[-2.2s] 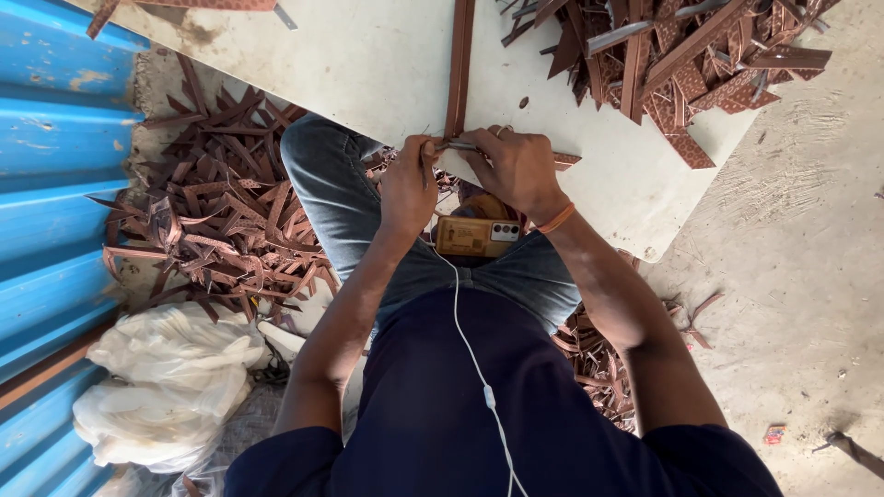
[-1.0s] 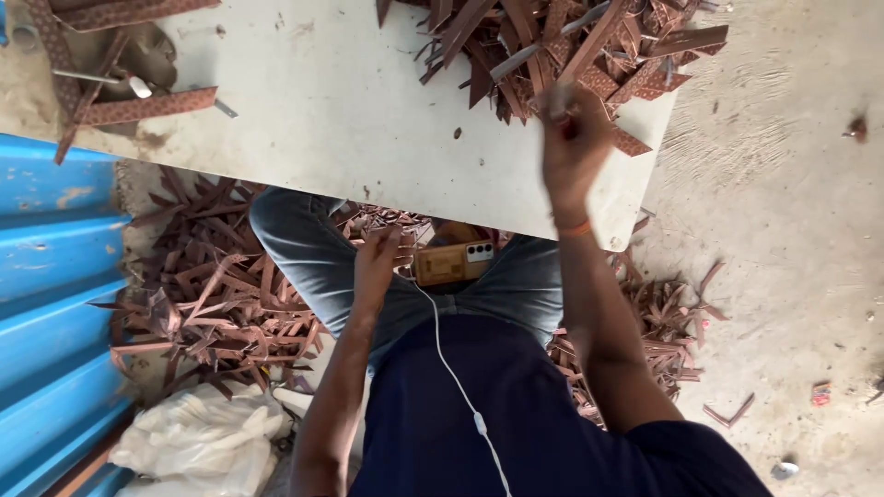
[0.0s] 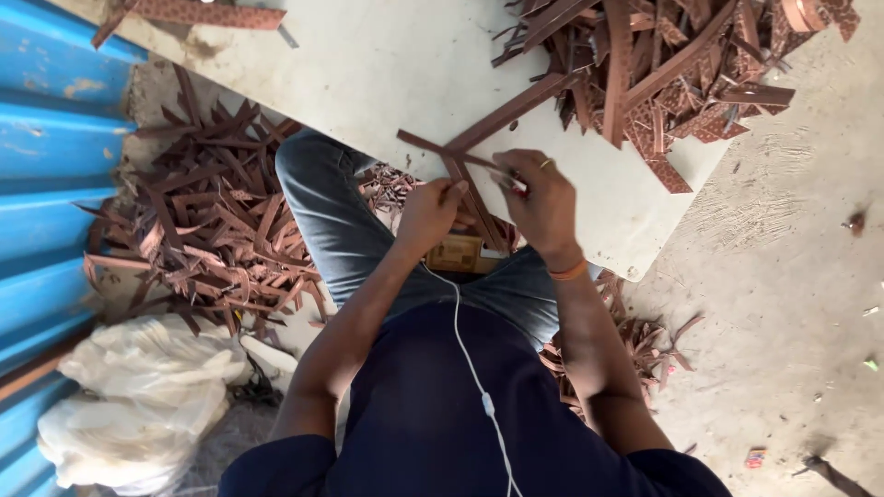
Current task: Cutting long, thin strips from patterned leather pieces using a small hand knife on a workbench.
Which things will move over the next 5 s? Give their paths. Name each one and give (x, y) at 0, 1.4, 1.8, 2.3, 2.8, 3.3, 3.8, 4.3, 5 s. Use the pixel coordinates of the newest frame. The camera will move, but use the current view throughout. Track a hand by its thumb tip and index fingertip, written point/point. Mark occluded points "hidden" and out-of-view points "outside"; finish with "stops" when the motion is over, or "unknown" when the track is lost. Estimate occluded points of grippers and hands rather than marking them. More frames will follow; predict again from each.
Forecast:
red-handled metal snips: (511, 182) (465, 158) (473, 166) (464, 164) (464, 161) (462, 159) (460, 164) stops
V-shaped brown leather strap: (470, 141) (450, 116) (449, 118) (455, 121) (456, 123) stops
left hand: (461, 181)/(465, 183) (443, 166)/(440, 149) (434, 150)/(437, 148) (444, 157)/(444, 155) (431, 155)/(438, 150) (436, 166)/(440, 154) (430, 153)/(433, 151) (427, 156)/(435, 152) (429, 157)/(429, 159)
right hand: (497, 173)/(498, 157) (448, 164)/(450, 154) (463, 167)/(471, 140) (462, 165)/(462, 153) (463, 166)/(464, 150) (466, 163)/(463, 153) (465, 168)/(463, 160) (457, 167)/(463, 159) (454, 169)/(462, 163)

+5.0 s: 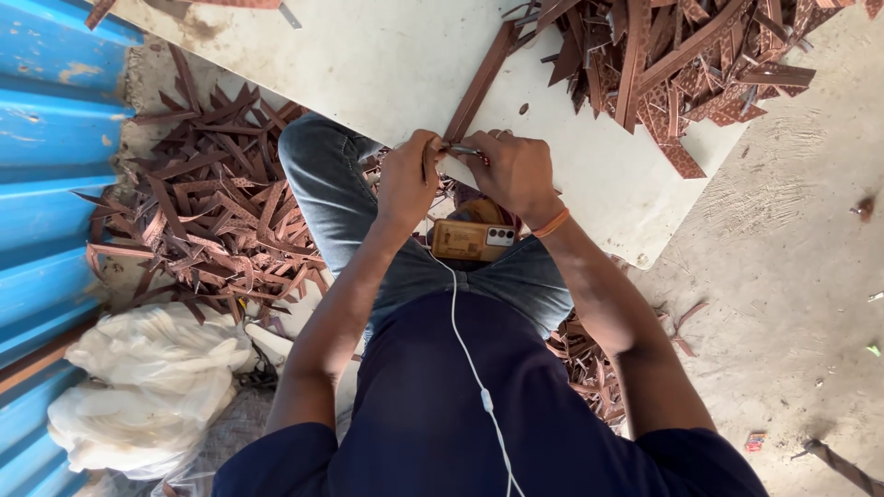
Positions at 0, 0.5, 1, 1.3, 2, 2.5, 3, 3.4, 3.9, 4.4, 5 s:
red-handled metal snips: (468, 150) (465, 147) (465, 145) (468, 144) (478, 160) (385, 230) (433, 158) (468, 105) (494, 166) (508, 125) (508, 137)
V-shaped brown leather strap: (466, 110) (461, 110) (463, 110) (460, 107) (462, 114) (340, 215) hidden hidden hidden hidden hidden
V-shaped brown leather strap: hidden hidden hidden hidden hidden hidden hidden (449, 126) (441, 100) (461, 99) (460, 102)
thin brown leather strip: (425, 159) (414, 154) (418, 157) (404, 154) (412, 156) hidden hidden hidden hidden hidden hidden
left hand: (436, 140)/(436, 142) (430, 135)/(434, 142) (430, 137)/(434, 141) (415, 145)/(426, 148) (405, 149)/(420, 151) (391, 198)/(403, 195) (440, 200)/(447, 195) (449, 194)/(452, 188) (434, 141)/(432, 130) (456, 148)/(456, 133) (454, 151)/(451, 138)
right hand: (462, 153)/(470, 146) (464, 154)/(469, 141) (461, 149)/(468, 141) (462, 146)/(471, 142) (473, 167)/(485, 140) (384, 235)/(368, 188) outside (467, 109)/(457, 98) (486, 165)/(492, 137) (498, 130)/(508, 104) (484, 131)/(503, 95)

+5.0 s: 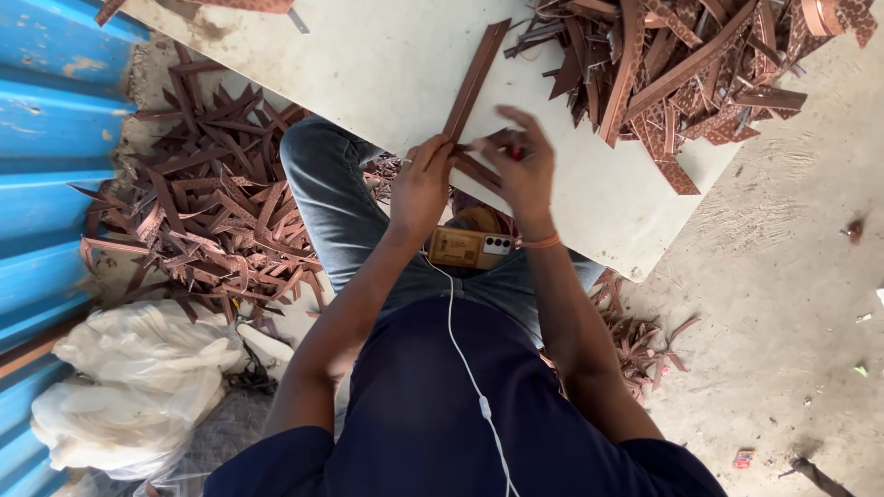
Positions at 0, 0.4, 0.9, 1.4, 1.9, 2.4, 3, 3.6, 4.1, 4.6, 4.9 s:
red-handled metal snips: (506, 150) (507, 174) (477, 164) (469, 160) (470, 160) (486, 166) (474, 163) (474, 164) (484, 170) stops
V-shaped brown leather strap: (460, 113) (469, 118) (469, 121) (466, 120) (463, 121) (467, 124) (467, 124) (468, 126) stops
right hand: (483, 144)/(503, 109) (485, 166)/(500, 143) (476, 168)/(479, 154) (473, 164)/(476, 155) (470, 165)/(472, 153) (482, 168)/(485, 153) (478, 170)/(481, 161) (481, 169)/(484, 162) (478, 173)/(482, 163) (483, 163)/(491, 163) (477, 171)/(485, 162)

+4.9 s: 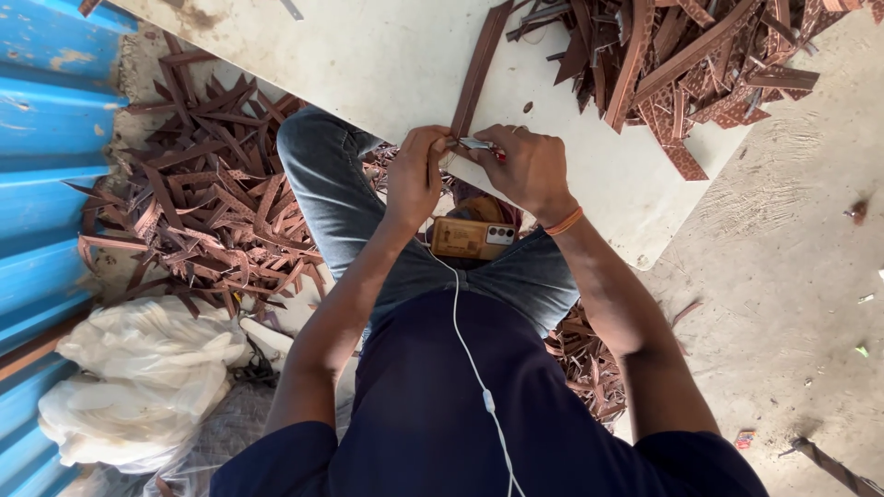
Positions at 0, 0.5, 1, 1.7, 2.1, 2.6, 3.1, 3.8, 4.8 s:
red-handled metal snips: (481, 145) (474, 145) (465, 139) (465, 145) (472, 149) (463, 142) (465, 143) (475, 153) (506, 176)
thin brown leather strip: hidden hidden (418, 151) (419, 154) (427, 162) (427, 162) (422, 164) (361, 183) hidden
left hand: (438, 136)/(445, 134) (439, 144)/(445, 139) (437, 135)/(444, 128) (432, 133)/(441, 129) (429, 147)/(434, 135) (430, 157)/(436, 148) (427, 143)/(433, 138) (356, 172)/(375, 182) (457, 165)/(453, 154)
right hand: (472, 149)/(480, 139) (469, 150)/(477, 141) (471, 141)/(479, 140) (463, 151)/(472, 144) (469, 152)/(473, 141) (466, 148)/(472, 143) (462, 151)/(467, 141) (462, 163)/(472, 143) (505, 179)/(506, 149)

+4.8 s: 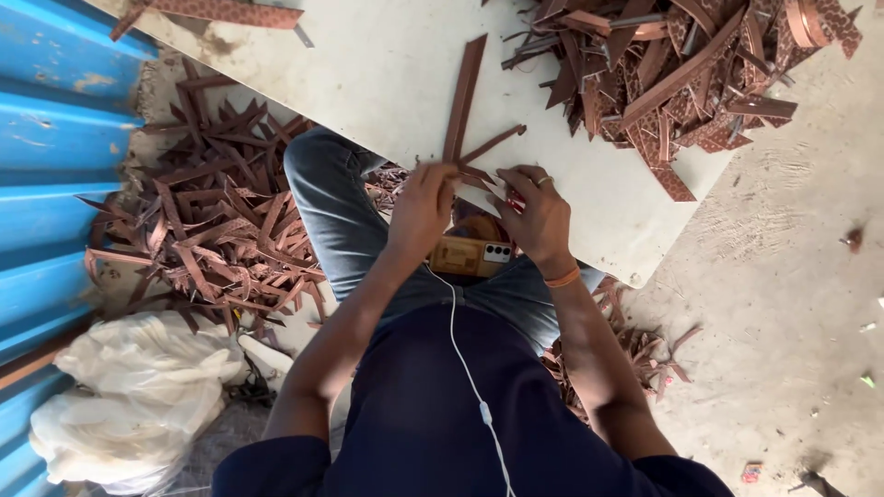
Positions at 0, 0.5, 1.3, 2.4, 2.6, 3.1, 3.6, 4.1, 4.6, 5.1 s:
red-handled metal snips: (504, 196) (536, 151) (494, 174) (483, 164) (486, 167) (487, 165) (480, 160) (482, 160) (482, 161) (492, 171)
V-shaped brown leather strap: (454, 135) (463, 127) (475, 118) (477, 124) (479, 124) (480, 123) (480, 123) (478, 120) (482, 126) (484, 131)
left hand: (457, 185)/(454, 175) (468, 181)/(475, 160) (462, 171)/(463, 148) (461, 157)/(459, 155) (460, 156)/(459, 154) (459, 156)/(459, 155) (453, 152)/(457, 148) (455, 153)/(456, 153) (460, 167)/(463, 162) (460, 159)/(460, 158)
right hand: (503, 199)/(504, 171) (531, 150)/(532, 135) (465, 174)/(466, 162) (486, 170)/(487, 158) (488, 173)/(488, 160) (488, 169)/(487, 158) (485, 168)/(488, 155) (486, 166)/(486, 154) (481, 165)/(483, 155) (487, 176)/(490, 165)

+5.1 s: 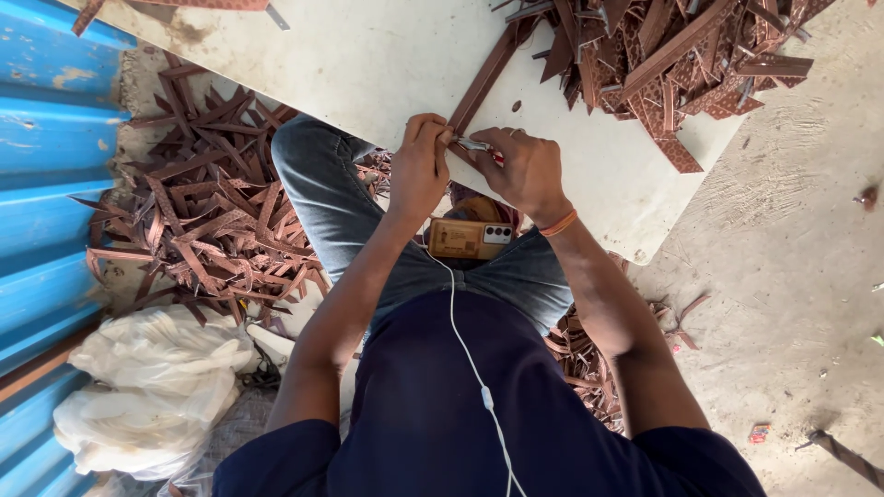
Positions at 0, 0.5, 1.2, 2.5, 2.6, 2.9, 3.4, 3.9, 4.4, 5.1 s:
red-handled metal snips: (479, 146) (474, 144) (471, 143) (464, 142) (461, 142) (464, 142) (469, 137) (384, 221) (712, 66) (511, 141)
V-shaped brown leather strap: (468, 104) (461, 101) (463, 101) (468, 102) (468, 103) (464, 102) (470, 101) (331, 224) hidden hidden
V-shaped brown leather strap: (677, 48) (677, 48) (677, 48) (677, 48) (677, 48) (677, 48) (677, 48) (677, 48) (670, 53) (443, 109)
thin brown leather strip: hidden (424, 153) (422, 146) (413, 144) (410, 143) (406, 143) (368, 134) hidden hidden hidden
left hand: (445, 135)/(445, 134) (432, 135)/(435, 131) (426, 129)/(428, 130) (420, 126)/(425, 130) (418, 123)/(423, 129) (415, 124)/(421, 130) (343, 136)/(359, 134) (392, 175)/(398, 173) (432, 202)/(439, 198) (441, 156)/(437, 144)
right hand: (474, 152)/(476, 140) (471, 150)/(474, 138) (470, 149)/(472, 136) (460, 147)/(472, 137) (457, 145)/(468, 137) (459, 147)/(474, 139) (462, 148)/(474, 135) (374, 233)/(370, 183) (690, 41)/(720, 32) (495, 148)/(491, 133)

